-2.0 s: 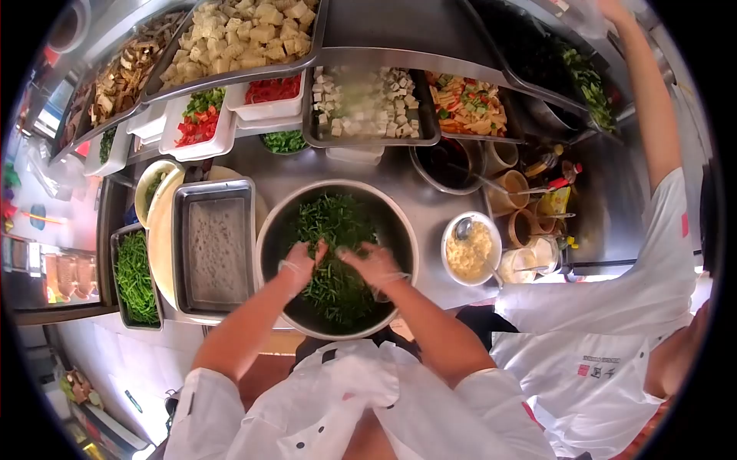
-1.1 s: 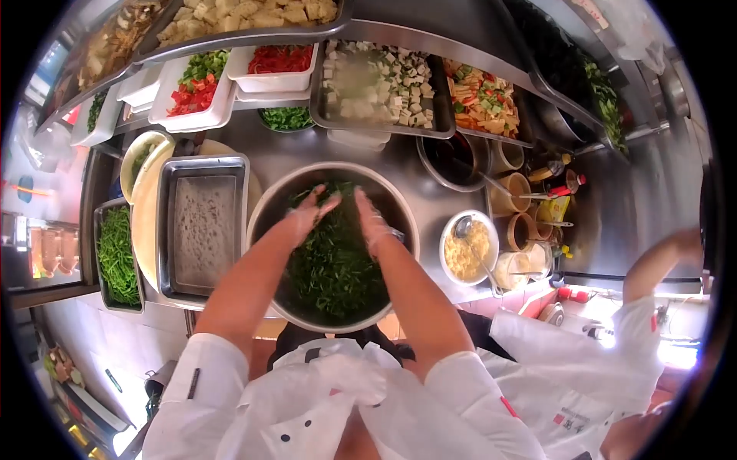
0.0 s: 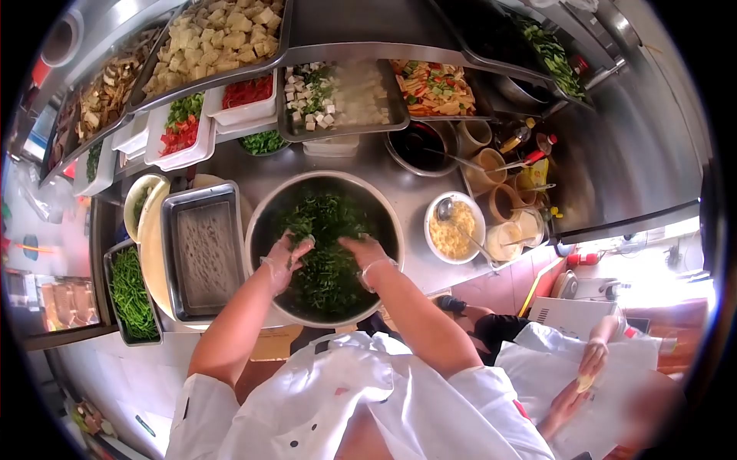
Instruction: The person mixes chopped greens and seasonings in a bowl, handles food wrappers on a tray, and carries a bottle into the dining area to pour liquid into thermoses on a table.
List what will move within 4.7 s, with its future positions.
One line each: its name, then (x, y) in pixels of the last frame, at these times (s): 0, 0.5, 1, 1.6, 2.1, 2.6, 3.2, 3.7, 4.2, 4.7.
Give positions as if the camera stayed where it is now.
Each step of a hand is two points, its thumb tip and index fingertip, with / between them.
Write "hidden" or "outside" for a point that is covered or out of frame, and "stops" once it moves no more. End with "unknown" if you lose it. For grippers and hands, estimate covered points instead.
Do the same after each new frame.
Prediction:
seasoned chopped dark leafy greens: (326, 252) (328, 249) (329, 249) (325, 238) (329, 237) (334, 236) (332, 241) (327, 235) stops
left hand: (312, 243)/(302, 230) (328, 263)/(327, 242) (310, 257)/(316, 245) (311, 264)/(308, 253) (300, 250)/(304, 238) (308, 242)/(318, 228) (313, 259)/(317, 237) (329, 258)/(345, 261) (298, 263)/(295, 256) (310, 219)/(293, 207)
right hand: (342, 237)/(348, 234) (359, 251)/(362, 245) (357, 246)/(360, 244) (337, 254)/(331, 265) (352, 258)/(363, 243) (351, 248)/(354, 244) (347, 265)/(350, 256) (348, 250)/(330, 259) (346, 258)/(352, 233) (354, 210)/(365, 211)

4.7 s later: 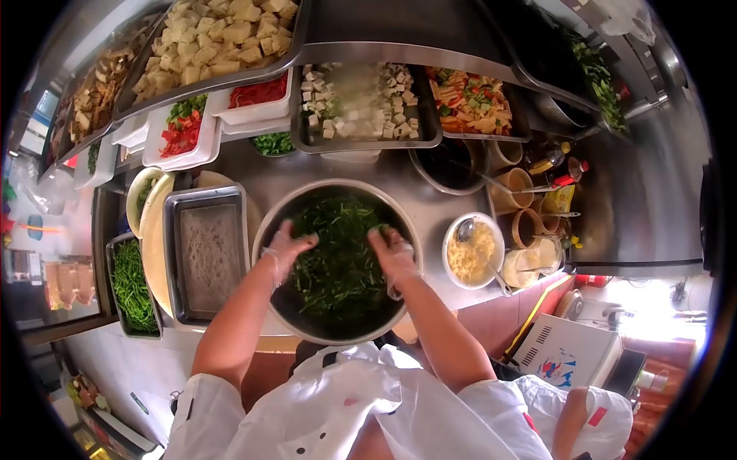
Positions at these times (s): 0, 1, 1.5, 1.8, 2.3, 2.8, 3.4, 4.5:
seasoned chopped dark leafy greens: (337, 256) (329, 262) (328, 252) (338, 267) (339, 264) (331, 269) (336, 281) (371, 325)
left hand: (321, 239)/(304, 220) (297, 287)/(299, 282) (323, 252)/(316, 254) (324, 224)/(296, 213) (334, 255)/(305, 257) (303, 280)/(317, 277) (330, 253)/(317, 247) (325, 302)/(315, 285)
right hand: (370, 232)/(381, 228) (339, 232)/(352, 212) (328, 267)/(343, 243) (362, 205)/(362, 207) (368, 259)/(362, 269) (356, 221)/(354, 218) (347, 266)/(358, 259) (377, 294)/(377, 282)

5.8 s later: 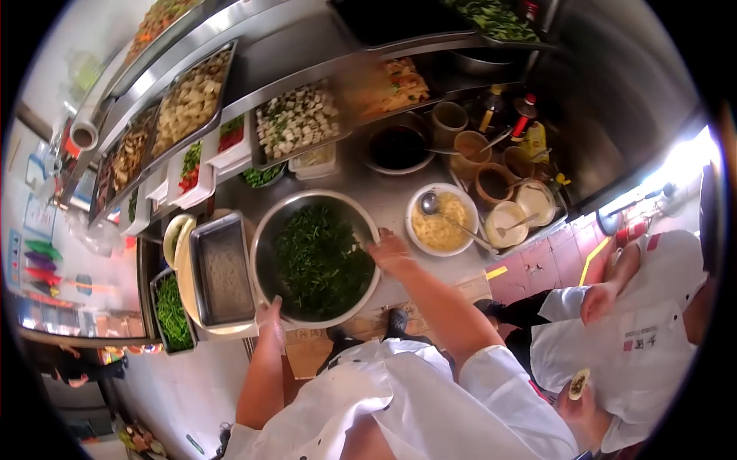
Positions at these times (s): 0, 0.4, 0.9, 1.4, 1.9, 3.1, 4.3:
large round steel mixing bowl: (316, 258) (308, 271) (155, 273) (140, 274) (143, 271) (135, 275) (131, 269)
seasoned chopped dark leafy greens: (319, 262) (309, 276) (141, 289) (171, 272) (197, 262) (187, 277) (195, 282)
left hand: (279, 298)/(274, 300) (257, 306)/(250, 301) (126, 310)/(115, 288) (129, 311)/(126, 311) (130, 312)/(127, 308) (126, 322)/(124, 324) (123, 319)/(116, 308)
right hand: (369, 242)/(381, 229) (368, 255)/(378, 251) (236, 283)/(238, 279) (176, 315)/(178, 305) (187, 299)/(188, 298) (196, 293)/(206, 266) (202, 288)/(204, 275)

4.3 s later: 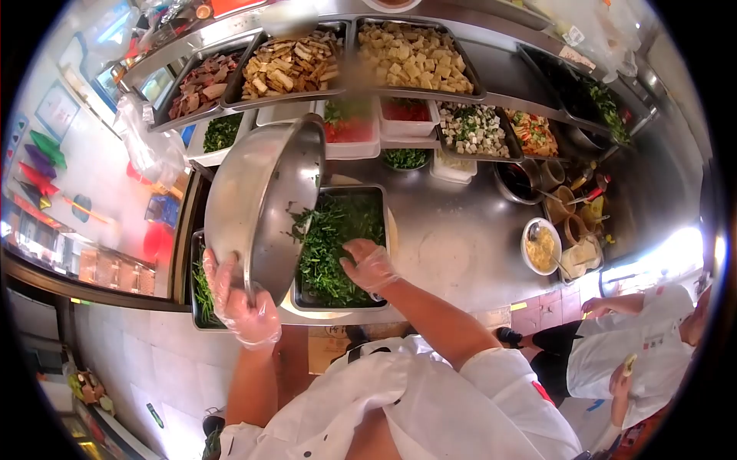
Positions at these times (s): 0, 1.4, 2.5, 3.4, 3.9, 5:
large round steel mixing bowl: (267, 209) (300, 201) (289, 218) (317, 211) (323, 210) (311, 210)
seasoned chopped dark leafy greens: (334, 251) (365, 291) stops
left hand: (243, 289)/(238, 267) (238, 272)/(207, 231) (231, 286)/(216, 253) (243, 272)/(238, 240) (245, 271)/(243, 245) (232, 292)/(235, 238)
right hand: (344, 260)/(347, 246) (227, 194)/(229, 181) (311, 221)/(310, 218) (295, 180)/(296, 158) (328, 213)/(332, 207) (311, 241)/(315, 232)

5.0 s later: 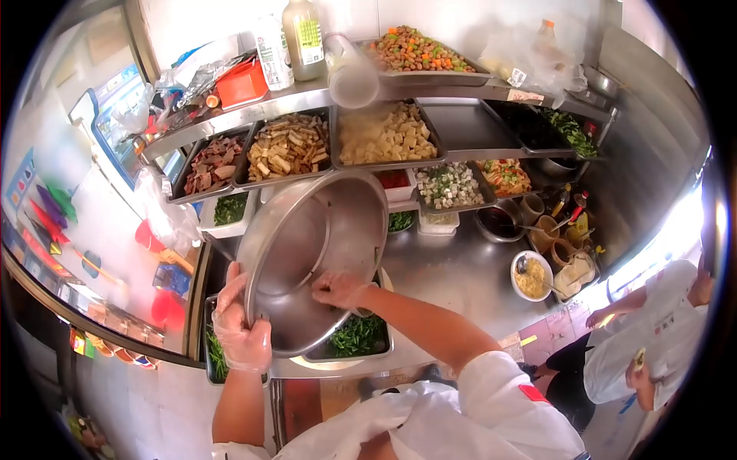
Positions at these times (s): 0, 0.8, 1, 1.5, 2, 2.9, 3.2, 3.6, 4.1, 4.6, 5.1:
large round steel mixing bowl: (312, 261) (322, 262) (319, 260) (325, 252) (324, 244) (277, 248) (258, 250) (263, 243) (257, 249) (251, 250) (236, 263)
seasoned chopped dark leafy greens: (357, 336) (357, 336) (357, 336) (357, 336) (343, 318) (338, 312) stops
left hand: (256, 323)/(259, 282) (263, 322)/(267, 288) (258, 317)/(262, 284) (272, 317)/(276, 290) (276, 309)/(270, 308) (236, 317)/(225, 296) (214, 325)/(190, 301) (222, 321)/(202, 297) (221, 317)/(209, 303) (222, 326)/(206, 305) (205, 340)/(192, 322)
right hand: (315, 295)/(318, 289) (337, 215)/(338, 208) (333, 290)/(339, 289) (347, 238)/(338, 237) (342, 299)/(340, 307) (341, 286)/(346, 290) (345, 237)/(350, 231) (322, 277)/(326, 275) (335, 281)/(339, 282) (340, 322)/(328, 306) (341, 298)/(341, 289)

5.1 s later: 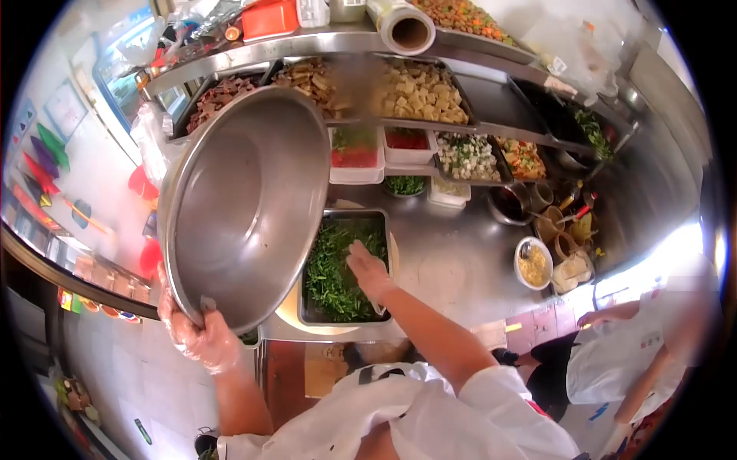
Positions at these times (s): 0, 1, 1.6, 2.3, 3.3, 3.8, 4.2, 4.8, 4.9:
large round steel mixing bowl: (244, 210) (479, 282) (472, 282) stops
seasoned chopped dark leafy greens: (343, 269) (374, 275) (353, 261) (347, 262) (339, 253) (343, 254) (344, 255) (344, 265) (345, 263)
left hand: (202, 302)/(187, 281) (449, 305)/(430, 308) (344, 293)/(327, 273) (350, 238)/(340, 223) (332, 283)/(325, 260) (326, 301)/(338, 280) (340, 311)/(345, 298) (368, 257)/(368, 238) (369, 244)/(366, 229)
right hand: (350, 259)/(350, 250) (530, 291)/(527, 290) (410, 269)/(408, 264) (389, 288)/(394, 277) (373, 233)/(378, 235) (365, 309)/(369, 286) (371, 299)/(371, 286) (362, 309)/(363, 296) (365, 310)/(365, 297)

